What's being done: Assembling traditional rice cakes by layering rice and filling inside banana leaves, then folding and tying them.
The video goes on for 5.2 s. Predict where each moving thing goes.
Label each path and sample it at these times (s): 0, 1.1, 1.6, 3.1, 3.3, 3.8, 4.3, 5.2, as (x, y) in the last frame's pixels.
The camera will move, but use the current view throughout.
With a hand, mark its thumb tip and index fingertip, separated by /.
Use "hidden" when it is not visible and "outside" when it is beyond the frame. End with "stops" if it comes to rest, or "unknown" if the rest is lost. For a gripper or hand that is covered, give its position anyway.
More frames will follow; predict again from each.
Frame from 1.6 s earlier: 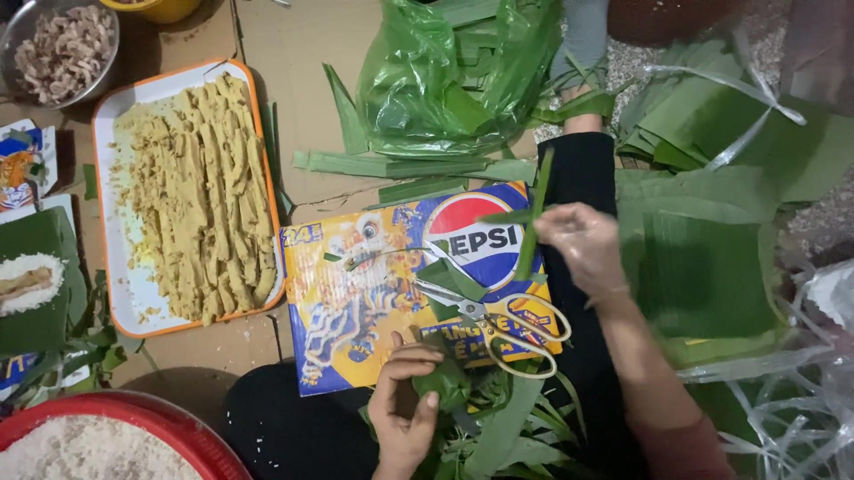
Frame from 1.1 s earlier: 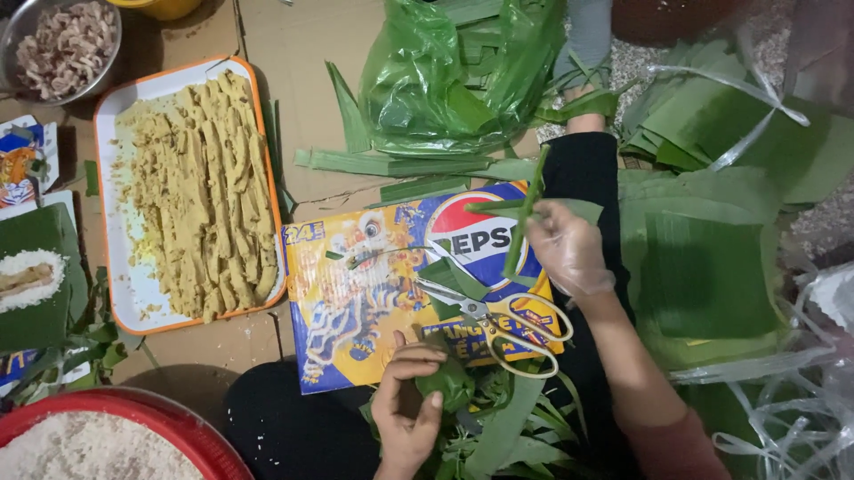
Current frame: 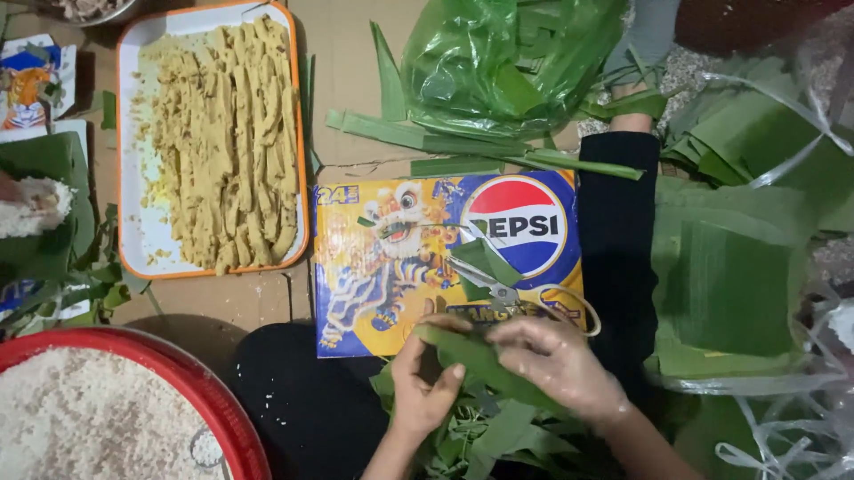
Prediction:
tapered banana leaf piece: (486, 364) (486, 362) (465, 352) hidden hidden hidden hidden hidden
green plastic bag of leaves: (510, 67) (510, 67) (510, 67) (499, 54) (484, 62) (474, 60) (489, 65) (485, 69)
left hand: (463, 368)/(456, 343) (462, 370)/(467, 342) (460, 375)/(451, 347) (461, 378)/(466, 349) (453, 338)/(457, 350) (447, 338)/(469, 355) (464, 343)/(467, 354) (446, 347)/(463, 349)
right hand: (509, 355)/(494, 336) (492, 387)/(482, 343) (489, 399)/(466, 340) (469, 158)/(470, 144) (458, 137)/(459, 145) (481, 68)/(487, 84) (465, 110)/(458, 99) (544, 52)/(544, 43)

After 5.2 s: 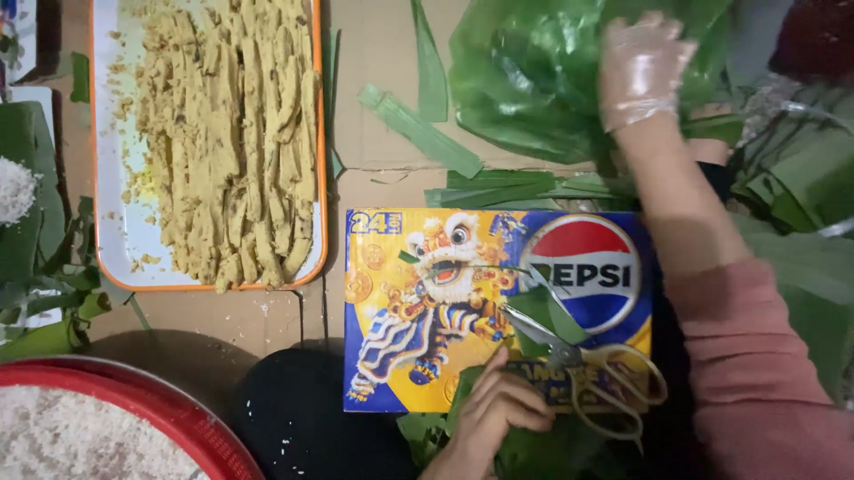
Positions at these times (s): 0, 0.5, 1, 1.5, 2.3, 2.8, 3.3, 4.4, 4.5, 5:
leaf-wrapped rice cake: (526, 448) (532, 448) (543, 452) (540, 454) (539, 459) (536, 446) (535, 431) (525, 415) (525, 414) (528, 422)
green plastic bag of leaves: (574, 75) (615, 68) (616, 99) stops
bunch of cut banana leaves: hidden hidden hidden (576, 247) (588, 265) (585, 273) stops
rectangular banana leaf piece: hidden hidden hidden hidden (715, 264) (715, 264) (721, 239) (554, 407) (545, 400) (543, 434)
left hand: (530, 437)/(538, 428) (536, 461)/(540, 433) (537, 464)/(548, 434) (550, 479)/(546, 433) (552, 476)/(548, 437) (549, 471)/(545, 426) (529, 459)/(558, 414) (498, 422)/(524, 388) (502, 432)/(537, 392) (503, 433)/(531, 360)
right hand: (628, 52)/(630, 41) (809, 16)/(843, 13) unknown

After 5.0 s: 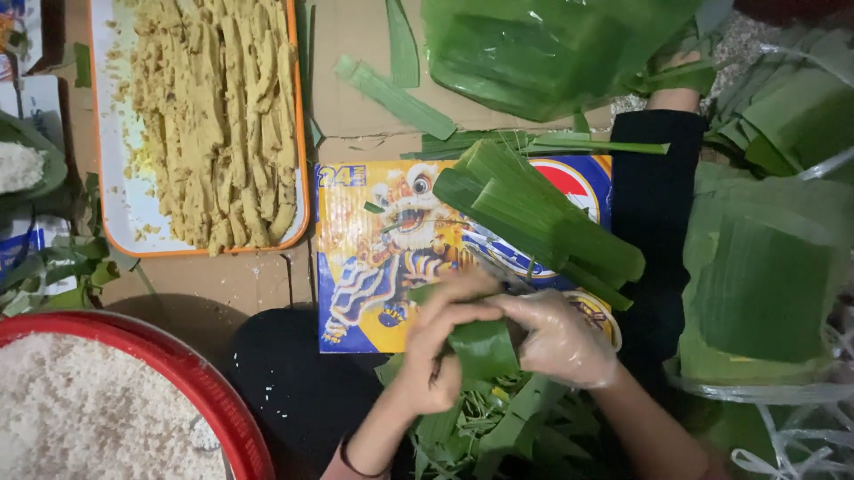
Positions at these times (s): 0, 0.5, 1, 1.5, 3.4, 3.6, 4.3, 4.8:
leaf-wrapped rice cake: (482, 349) (476, 347) (486, 348) (479, 346) (478, 327) (478, 324) (508, 319) (541, 306)
clear plastic tying string: hidden hidden hidden hidden (790, 261) (806, 277) (507, 297) (555, 366)
left hand: (458, 359)/(475, 286) (519, 360)/(508, 325) (523, 366)/(512, 328) (519, 359)/(510, 323) (517, 329)/(508, 302) (523, 333)/(511, 302) (537, 343)/(501, 246) (549, 327)/(531, 280)
right hand: (502, 356)/(473, 315) (500, 366)/(501, 302) (525, 376)/(525, 369) (669, 362)/(668, 362) (706, 320)/(690, 285) (690, 307)/(688, 291) (543, 285)/(524, 279) (585, 415)/(573, 368)

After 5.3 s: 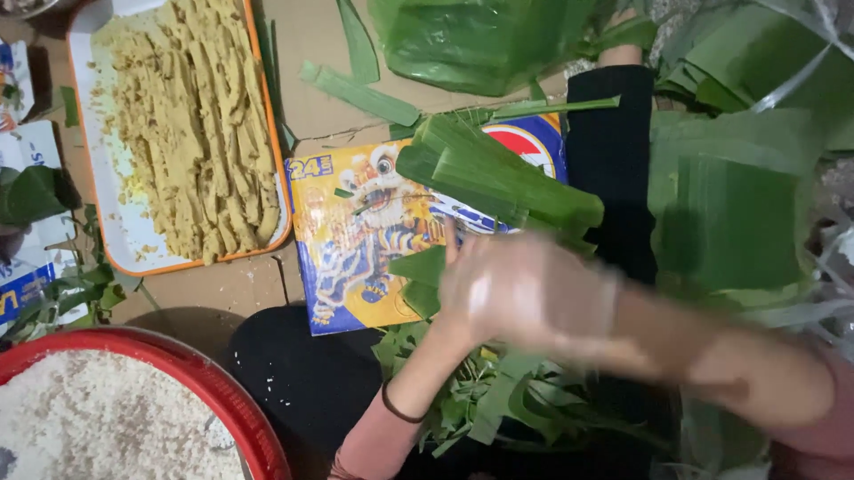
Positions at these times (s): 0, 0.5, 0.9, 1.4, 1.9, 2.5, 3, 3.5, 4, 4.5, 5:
leaf-wrapped rice cake: (424, 277) (485, 270) (476, 265) (466, 266) (455, 272) (439, 320) (432, 289) (436, 290) (429, 329) (452, 300) (427, 301)
clear plastic tying string: (512, 317) (509, 322) (463, 298) (505, 257) (502, 256) (450, 271) (460, 273) (446, 310) (448, 325) (462, 334) (465, 347)
left hand: (511, 264)/(511, 252) (509, 284)/(490, 241) (500, 271)/(474, 238) (495, 273)/(467, 241) (463, 295)/(437, 250) (427, 288)/(425, 270) (431, 309)/(437, 290) (432, 317)/(431, 292) (441, 332)/(423, 321) (433, 308)/(438, 293) (415, 299)/(416, 292)
right hand: (482, 316)/(473, 310) (515, 310)/(509, 286) (471, 327)/(465, 330) (497, 276)/(502, 265) (467, 318)/(460, 305) (441, 297)/(430, 302) (442, 309)/(449, 292) (435, 324)/(431, 327) (440, 310)/(429, 315) (462, 347)/(457, 353) (440, 333)/(434, 324)

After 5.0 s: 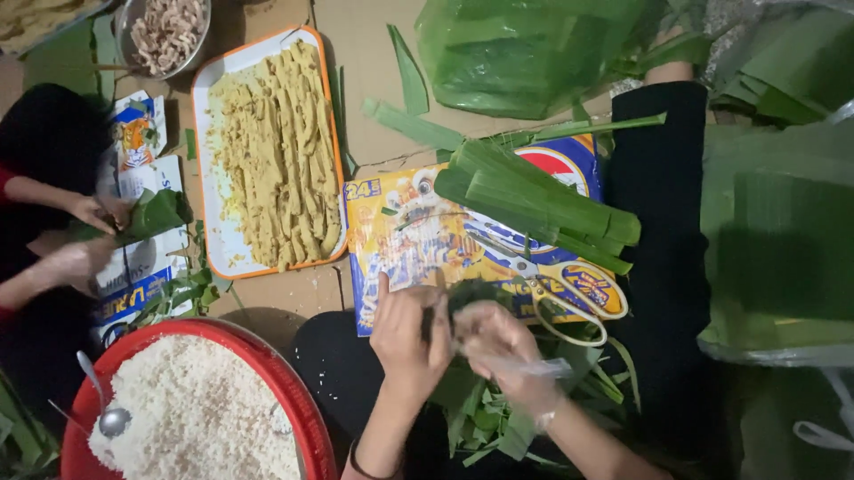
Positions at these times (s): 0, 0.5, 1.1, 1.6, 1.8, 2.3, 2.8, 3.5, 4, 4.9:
clear plastic tying string: (480, 355) (472, 343) (458, 305) (456, 303) (448, 306) (453, 310) (455, 317) (412, 300) (411, 277) (378, 291)
gold-handled scissors: (539, 276) (539, 276) (539, 276) (539, 276) (539, 276) (539, 276) (539, 276) (551, 270) (553, 265) (535, 281)
left hand: (441, 307)/(440, 300) (452, 338)/(450, 314) (444, 329)/(440, 314) (447, 328)/(445, 313) (451, 332)/(448, 315) (453, 328)/(452, 313) (460, 334)/(457, 321) (388, 295)/(401, 296) (413, 292)/(412, 290) (385, 295)/(383, 290)
right hand: (468, 342)/(463, 332) (471, 301)/(470, 295) (467, 344)/(465, 314) (462, 326)/(463, 313) (457, 317)/(460, 312) (471, 326)/(465, 313) (470, 325)/(467, 328) (505, 234)/(498, 225) (515, 220)/(526, 227) (398, 308)/(419, 295)

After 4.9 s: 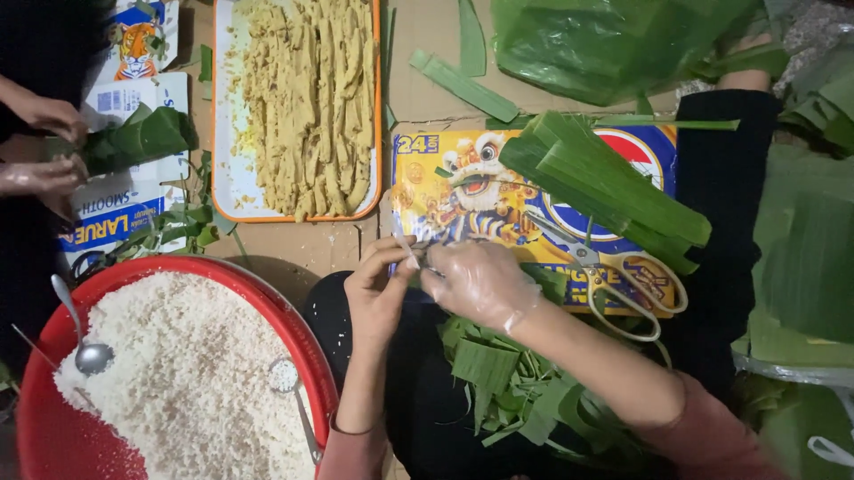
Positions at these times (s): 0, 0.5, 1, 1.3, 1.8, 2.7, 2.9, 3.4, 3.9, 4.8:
clear plastic tying string: (411, 256) (430, 273) stops
clear plastic string offcut: hidden (466, 397) (492, 407) (544, 421) (540, 416) (561, 423) (556, 430) (556, 436) (551, 423) (561, 424)
left hand: (416, 262)/(415, 257) (450, 400)/(448, 404) (433, 401)/(449, 412) (543, 424)/(556, 410) (529, 393)/(541, 392) (554, 441)/(556, 428) (553, 435)/(551, 426) (544, 430)/(540, 413) (545, 430)/(538, 418) (512, 391)/(521, 383)
right hand: (426, 277)/(447, 267) (503, 332)/(507, 268) (574, 430)/(554, 431) (550, 436)/(538, 453) (552, 428)/(555, 420) (569, 434)/(568, 422) (566, 436)/(558, 431) (567, 434)/(554, 435) (569, 428)/(559, 417) (577, 414)/(568, 396)

